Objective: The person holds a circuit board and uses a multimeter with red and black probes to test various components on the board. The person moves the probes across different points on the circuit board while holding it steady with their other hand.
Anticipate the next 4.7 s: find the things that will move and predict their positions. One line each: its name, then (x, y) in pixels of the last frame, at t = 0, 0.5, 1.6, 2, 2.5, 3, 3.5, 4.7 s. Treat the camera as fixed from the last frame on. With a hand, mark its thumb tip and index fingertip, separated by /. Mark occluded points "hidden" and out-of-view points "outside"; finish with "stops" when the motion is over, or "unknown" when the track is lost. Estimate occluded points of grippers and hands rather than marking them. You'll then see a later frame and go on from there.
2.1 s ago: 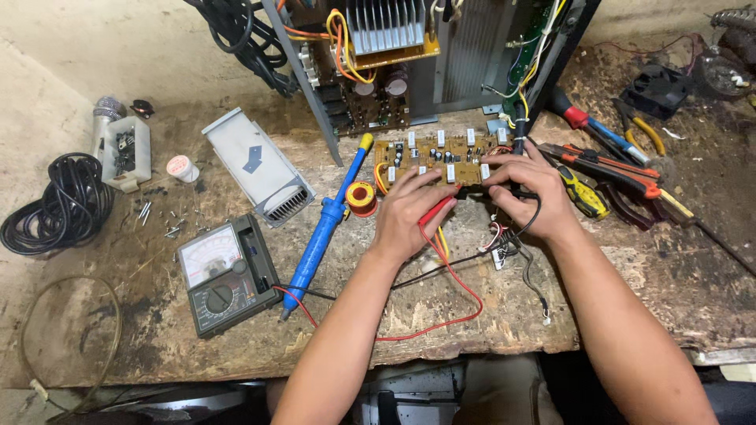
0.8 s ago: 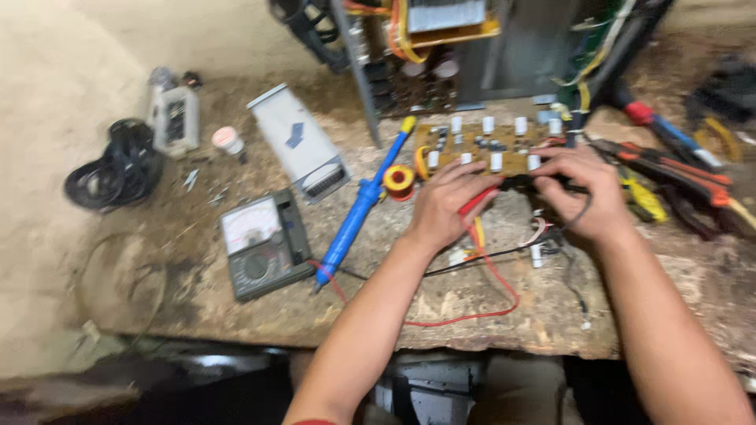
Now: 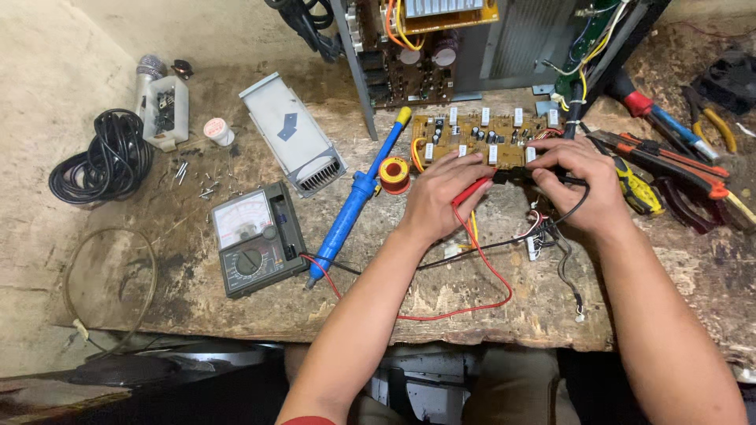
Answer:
red multimeter probe: (472, 190) (472, 191) (472, 190) (474, 191) (472, 193) (499, 196) (511, 193) (513, 192)
black multimeter probe: (562, 178) (564, 179) (562, 180) (562, 178) (562, 182) (601, 187) stops
left hand: (491, 187)/(493, 173) (491, 187)/(493, 173) (491, 187)/(494, 176) (491, 185)/(492, 174) (489, 186)/(491, 175) (523, 191)/(528, 177) (530, 189)/(535, 178) (527, 189)/(535, 173)
right hand: (535, 169)/(532, 170) (536, 170)/(532, 169) (529, 173)/(529, 173) (532, 172)/(529, 169) (533, 173)/(530, 173) (574, 174)/(576, 179) (571, 171)/(574, 175) (576, 176)/(568, 175)

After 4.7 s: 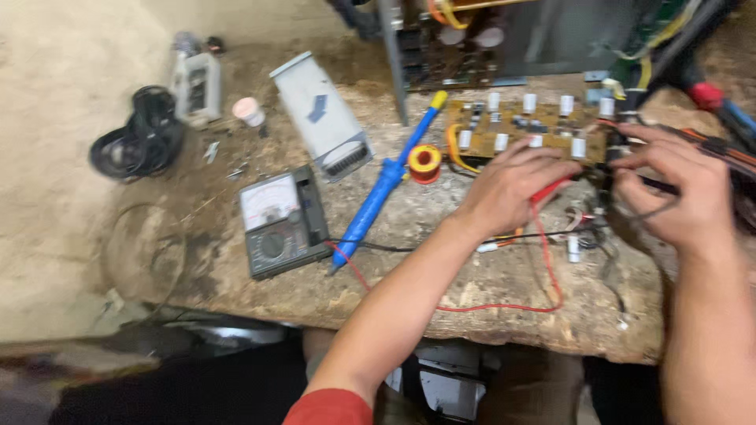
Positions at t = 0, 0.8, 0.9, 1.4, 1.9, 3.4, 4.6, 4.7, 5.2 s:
red multimeter probe: (552, 188) (549, 188) (549, 188) (550, 188) (548, 187) (548, 185) (549, 185) (547, 186) (528, 164)
black multimeter probe: (653, 184) (649, 183) (650, 184) (649, 184) (652, 183) (653, 183) (646, 183) (645, 184) (667, 175)
left hand: (568, 185)/(578, 168) (566, 190)/(577, 170) (567, 189)/(578, 169) (568, 191)/(578, 169) (567, 184)/(579, 169) (566, 184)/(575, 168) (565, 187)/(574, 168) (564, 186)/(573, 168) (548, 154)/(556, 140)
right hand: (625, 173)/(616, 172) (626, 173)/(614, 169) (628, 173)/(615, 170) (627, 173)/(616, 170) (625, 171)/(615, 172) (627, 172)/(617, 171) (616, 169)/(611, 170) (615, 171)/(609, 169) (650, 143)/(634, 139)

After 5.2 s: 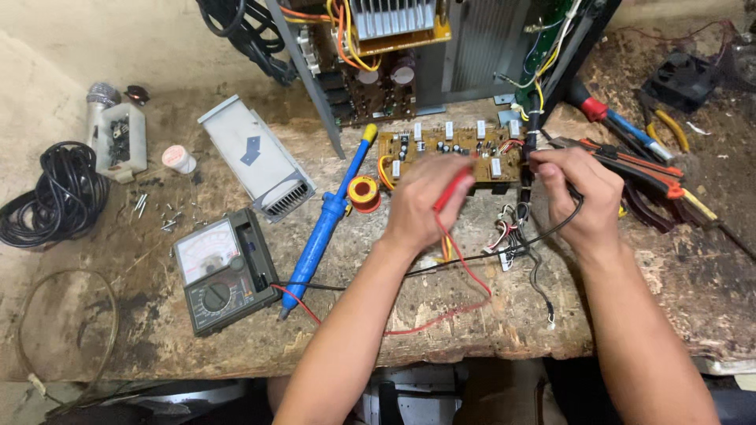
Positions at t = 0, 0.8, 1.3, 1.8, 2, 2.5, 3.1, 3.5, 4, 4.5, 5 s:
brown circuit board: (449, 153) (454, 147) (487, 207) (463, 222) (452, 221) (463, 208) stops
red multimeter probe: (452, 188) (356, 145) (420, 303) (361, 262) (371, 238) (381, 236) stops
black multimeter probe: (567, 187) (548, 162) (526, 155) (517, 192) (438, 210) (448, 192) (440, 203) stops
left hand: (467, 177)/(474, 164) (369, 136)/(378, 120) (429, 285)/(433, 256) (377, 253)/(376, 221) (383, 232)/(384, 209) (395, 232)/(396, 222) stops
right hand: (549, 160)/(537, 157) (528, 170)/(542, 132) (539, 162)/(524, 124) (494, 190)/(484, 168) (419, 221)/(408, 211) (429, 203)/(423, 198) (422, 212)/(419, 210) (425, 219)/(421, 210) (424, 214)/(422, 207) stops

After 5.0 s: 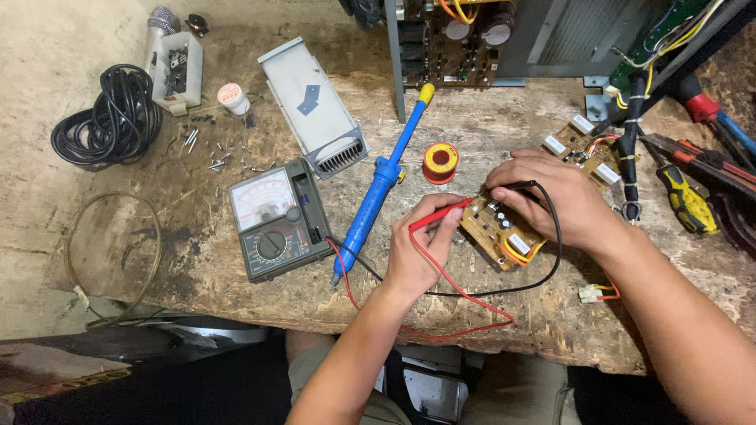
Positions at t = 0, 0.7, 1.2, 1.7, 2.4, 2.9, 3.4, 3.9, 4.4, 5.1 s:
red multimeter probe: (441, 214) (440, 214) (440, 197) (440, 198) (440, 185) (442, 178) stops
left hand: (455, 208)/(460, 201) (455, 209)/(458, 202) (455, 195)/(460, 186) (457, 196)/(462, 187) (457, 186)/(463, 183) (459, 178)/(467, 180) (456, 176)/(465, 178) stops

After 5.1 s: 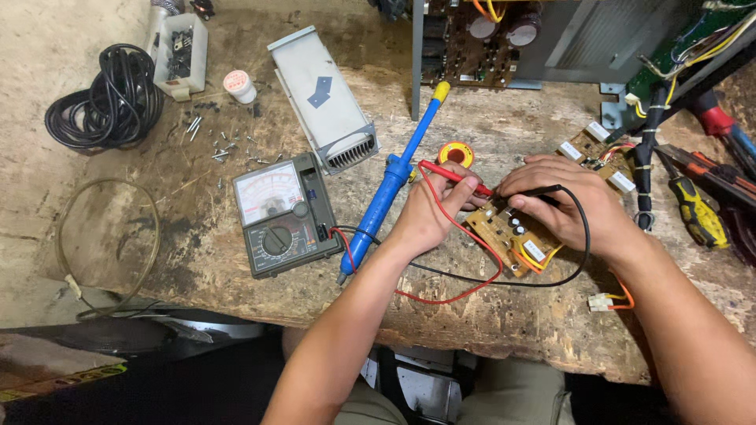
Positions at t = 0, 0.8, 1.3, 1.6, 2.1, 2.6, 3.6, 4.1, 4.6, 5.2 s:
red multimeter probe: (455, 177) (451, 174) (451, 176) (453, 177) (452, 175) (455, 177) (455, 177) (454, 177) (454, 176) (472, 156)
black multimeter probe: (534, 191) (534, 190) (534, 190) (534, 190) (533, 192) (532, 191) (533, 191) (542, 186) (539, 186) (587, 159)
left hand: (473, 180)/(474, 184) (466, 176)/(475, 178) (467, 178)/(474, 182) (471, 178)/(473, 182) (468, 175)/(475, 178) (470, 177)/(476, 179) (471, 179)/(477, 183) (471, 178)/(476, 181) (470, 178)/(476, 180) (490, 158)/(492, 156)
right hand: (510, 205)/(503, 197) (507, 199)/(502, 194) (508, 199)/(502, 194) (511, 203)/(503, 196) (510, 200)/(505, 196) (509, 199)/(504, 195) (508, 199)/(503, 196) (516, 194)/(509, 192) (516, 194)/(508, 192) (559, 160)/(557, 153)

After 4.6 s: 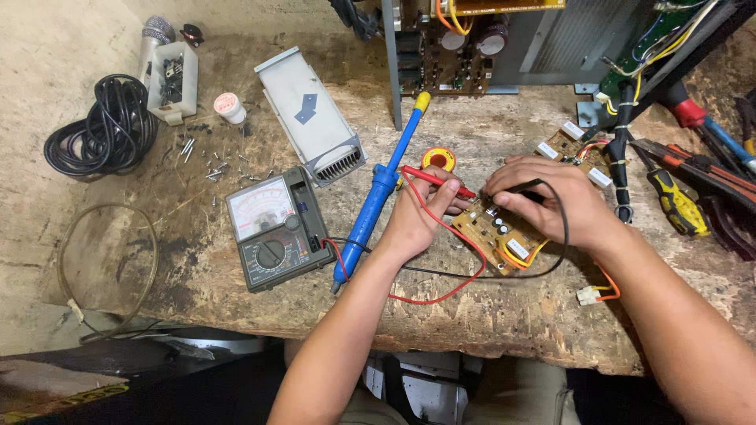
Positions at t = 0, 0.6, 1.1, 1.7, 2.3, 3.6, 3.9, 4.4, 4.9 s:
red multimeter probe: (438, 182) (453, 162) (465, 167) stops
black multimeter probe: (516, 187) (562, 158) (555, 159) (546, 162) stops
left hand: (454, 183)/(461, 184) (470, 162)/(473, 161) (483, 166)/(486, 166) stops
right hand: (495, 196)/(488, 194) (535, 161)/(533, 154) (531, 161)/(529, 160) (525, 164)/(523, 164) (524, 163)/(523, 167) (519, 165)/(518, 167) (520, 171)/(522, 171) (515, 173)/(517, 171) (522, 167)/(519, 169)

